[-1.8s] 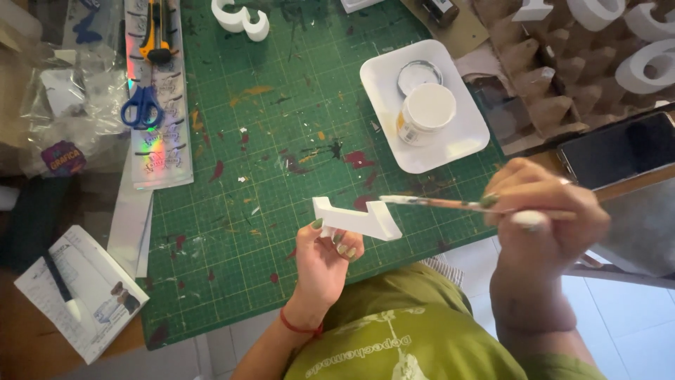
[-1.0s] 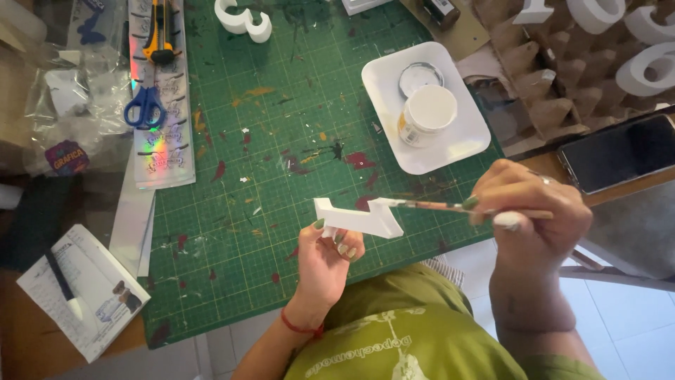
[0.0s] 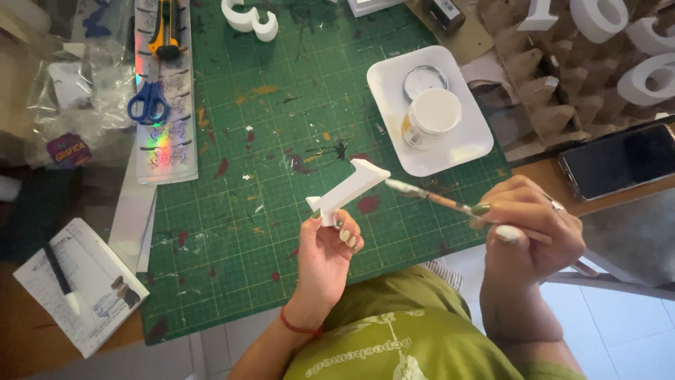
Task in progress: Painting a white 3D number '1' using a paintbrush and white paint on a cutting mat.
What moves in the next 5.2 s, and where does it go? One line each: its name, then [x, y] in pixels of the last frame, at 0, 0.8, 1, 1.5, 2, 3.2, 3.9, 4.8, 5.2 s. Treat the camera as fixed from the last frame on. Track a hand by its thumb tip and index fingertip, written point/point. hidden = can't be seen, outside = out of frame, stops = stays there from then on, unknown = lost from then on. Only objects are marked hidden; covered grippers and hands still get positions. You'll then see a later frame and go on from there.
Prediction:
white 3D number 1: [348, 191] [348, 194] [350, 187] [360, 187] [362, 187] [342, 177] stops
wooden-handled flat paintbrush: [461, 208] [456, 192] [466, 182] [436, 185] [435, 185] [416, 183] [410, 183] [403, 186] [409, 169]
left hand: [323, 215]/[340, 229] [326, 218]/[343, 233] [326, 215]/[344, 224] [337, 220]/[355, 230] [338, 220]/[357, 230] [334, 221]/[359, 214] stops
right hand: [506, 231]/[488, 217] [499, 196]/[490, 189] [511, 193]/[500, 183] [465, 187]/[452, 195] [466, 186]/[453, 186] [444, 195]/[432, 198] [440, 193]/[421, 197] [429, 199]/[413, 199] [437, 190]/[424, 186]

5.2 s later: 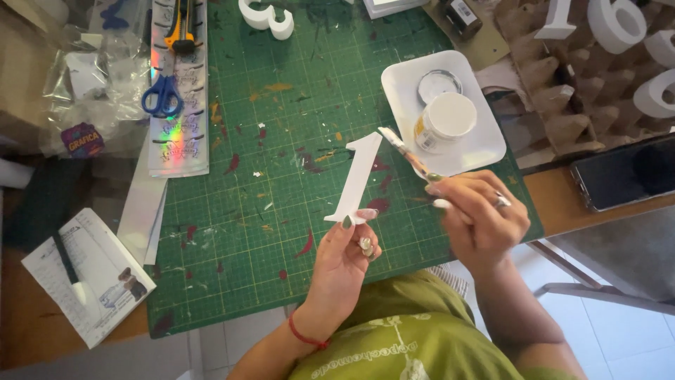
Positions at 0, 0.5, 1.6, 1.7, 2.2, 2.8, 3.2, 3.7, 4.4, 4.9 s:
white 3D number 1: [358, 177] [356, 179] [352, 186] [357, 193] [367, 202] [351, 179] [360, 177] [361, 179] [365, 182] [366, 181]
wooden-handled flat paintbrush: [424, 172] [418, 178] [441, 213] [474, 194] [459, 139] [489, 146] [435, 192] [441, 169] [426, 180] [464, 151]
left hand: [349, 221]/[373, 217] [349, 221]/[372, 218] [352, 231]/[357, 209] [352, 235]/[358, 229] [356, 237]/[359, 217] [344, 220]/[365, 211] [338, 214]/[362, 218] [345, 217]/[369, 219] [346, 222]/[370, 228] [348, 222]/[370, 229]
right hand: [451, 194]/[438, 190] [437, 199]/[427, 194] [480, 214]/[477, 224] [517, 201]/[524, 203] [505, 108]/[507, 136] [557, 135]/[546, 131] [474, 197]/[462, 191] [476, 175]/[466, 168] [456, 179]/[448, 176] [498, 153]/[498, 148]

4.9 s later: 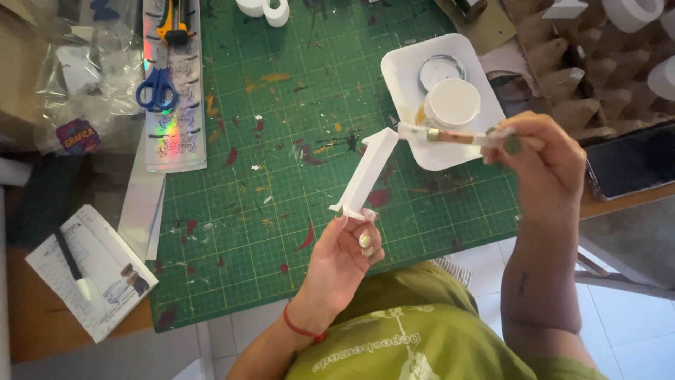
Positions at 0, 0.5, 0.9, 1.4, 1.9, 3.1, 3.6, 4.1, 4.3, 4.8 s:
white 3D number 1: [366, 173] [371, 177] [385, 186] [393, 193] [400, 184] [367, 133] [363, 133] [365, 139] [368, 146] [373, 155]
wooden-handled flat paintbrush: [467, 139] [444, 169] [444, 127] [387, 151] [389, 141] [505, 108] [494, 121] [473, 175] [451, 189] [454, 194]
left hand: [348, 215]/[370, 221] [348, 215]/[371, 227] [369, 236]/[390, 227] [378, 242]/[395, 223] [363, 225]/[365, 214] [345, 185]/[363, 190] [346, 185]/[364, 188] [343, 192]/[368, 197] [347, 197]/[367, 194] [347, 203]/[362, 211]
right hand: [503, 141]/[503, 136] [480, 172]/[472, 166] [457, 167]/[453, 148] [413, 196]/[398, 159] [418, 186]/[405, 152] [543, 92]/[526, 110] [524, 116]/[510, 121] [512, 176]/[505, 182] [490, 193]/[495, 183] [487, 197]/[492, 202]

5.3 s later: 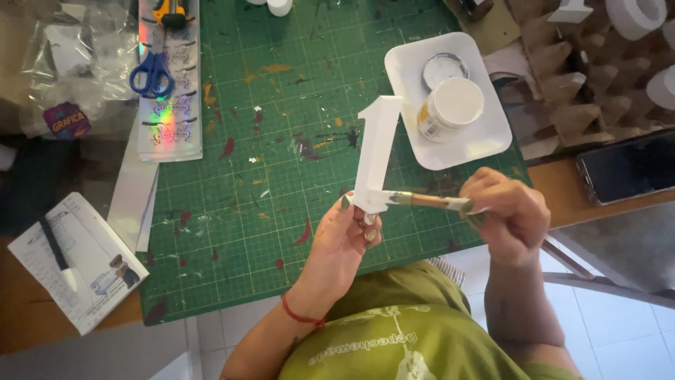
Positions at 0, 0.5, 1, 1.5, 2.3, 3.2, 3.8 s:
white 3D number 1: [376, 153] [383, 160] [394, 169] [385, 161] [386, 176] [350, 134] [344, 150]
wooden-handled flat paintbrush: [439, 202] [482, 191] [456, 207] [541, 153] [456, 185] [441, 200] [458, 177]
left hand: [349, 203]/[359, 213] [350, 201]/[364, 207] [355, 205]/[372, 209] [347, 204]/[365, 201] [343, 209]/[356, 199] [333, 188]/[349, 199] [355, 204]/[368, 187]
right hand: [476, 210]/[470, 213] [522, 197]/[525, 198] [496, 205]/[479, 216] [588, 166]/[603, 159] [498, 170]/[490, 175] [487, 204]/[481, 209] [500, 177]/[491, 177]

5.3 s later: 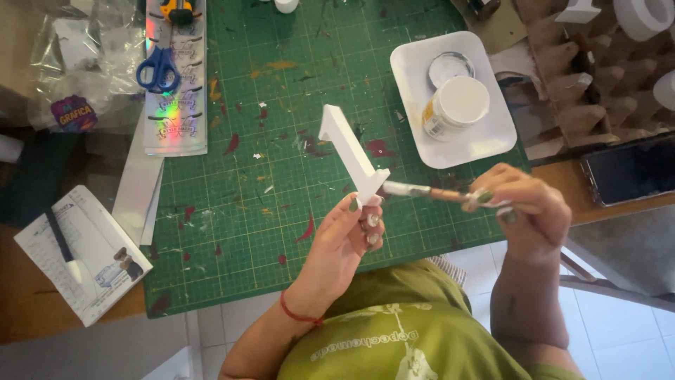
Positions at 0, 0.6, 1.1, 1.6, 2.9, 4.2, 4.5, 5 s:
white 3D number 1: [351, 153] [355, 162] [346, 153] [361, 151] [373, 165] [353, 155] [350, 151] [338, 145]
wooden-handled flat paintbrush: [456, 196] [467, 179] [479, 182] [443, 204] [461, 199] [451, 200] [441, 201] [435, 206]
left hand: [360, 205]/[372, 205] [364, 211]/[379, 201] [365, 209]/[363, 215] [365, 209]/[353, 215] [360, 209]/[352, 196] [353, 199]/[342, 201] [355, 199]/[343, 199] [355, 202]/[348, 208]
right hand: [492, 202]/[489, 205] [504, 184]/[498, 180] [512, 184]/[511, 181] [472, 216]/[478, 218] [490, 218]/[484, 211] [473, 211]/[466, 212] [463, 217]/[456, 216] [465, 226]/[453, 223]

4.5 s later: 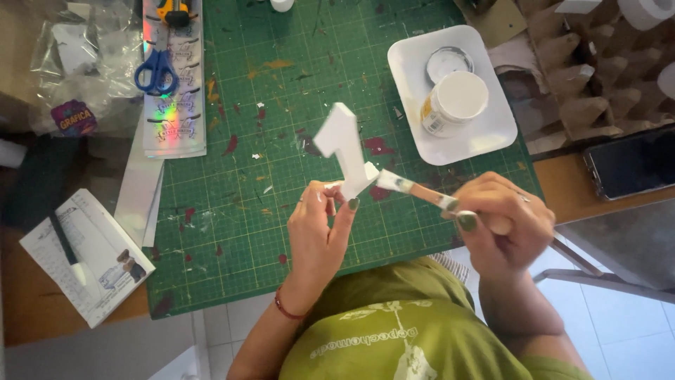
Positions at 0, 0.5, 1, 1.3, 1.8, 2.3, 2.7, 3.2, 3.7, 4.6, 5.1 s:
white 3D number 1: [348, 151] [336, 145] [340, 146] [351, 148] [377, 153] [388, 152] [381, 150] [381, 150] [372, 155] [375, 159] [379, 160]
wooden-handled flat paintbrush: [440, 201] [435, 205] [442, 211] [432, 212] [429, 205] [437, 215] [420, 220] [415, 214] [447, 189] [470, 147] [470, 169]
left hand: [354, 199]/[342, 200] [354, 202]/[347, 209] [351, 202]/[346, 207] [360, 207]/[341, 211] [371, 207]/[341, 213] [358, 196]/[340, 191] [359, 197]/[334, 200] [362, 200]/[336, 206] [350, 201]/[334, 204] stops
right hand: [462, 216]/[455, 215] [465, 225]/[453, 222] [486, 226]/[473, 224] [473, 227]/[457, 223] [461, 218]/[450, 215] [474, 225]/[470, 227] [435, 243]/[436, 235] [434, 234]/[431, 230] [467, 217]/[469, 208] [497, 173]/[489, 160] [497, 184]/[486, 184]

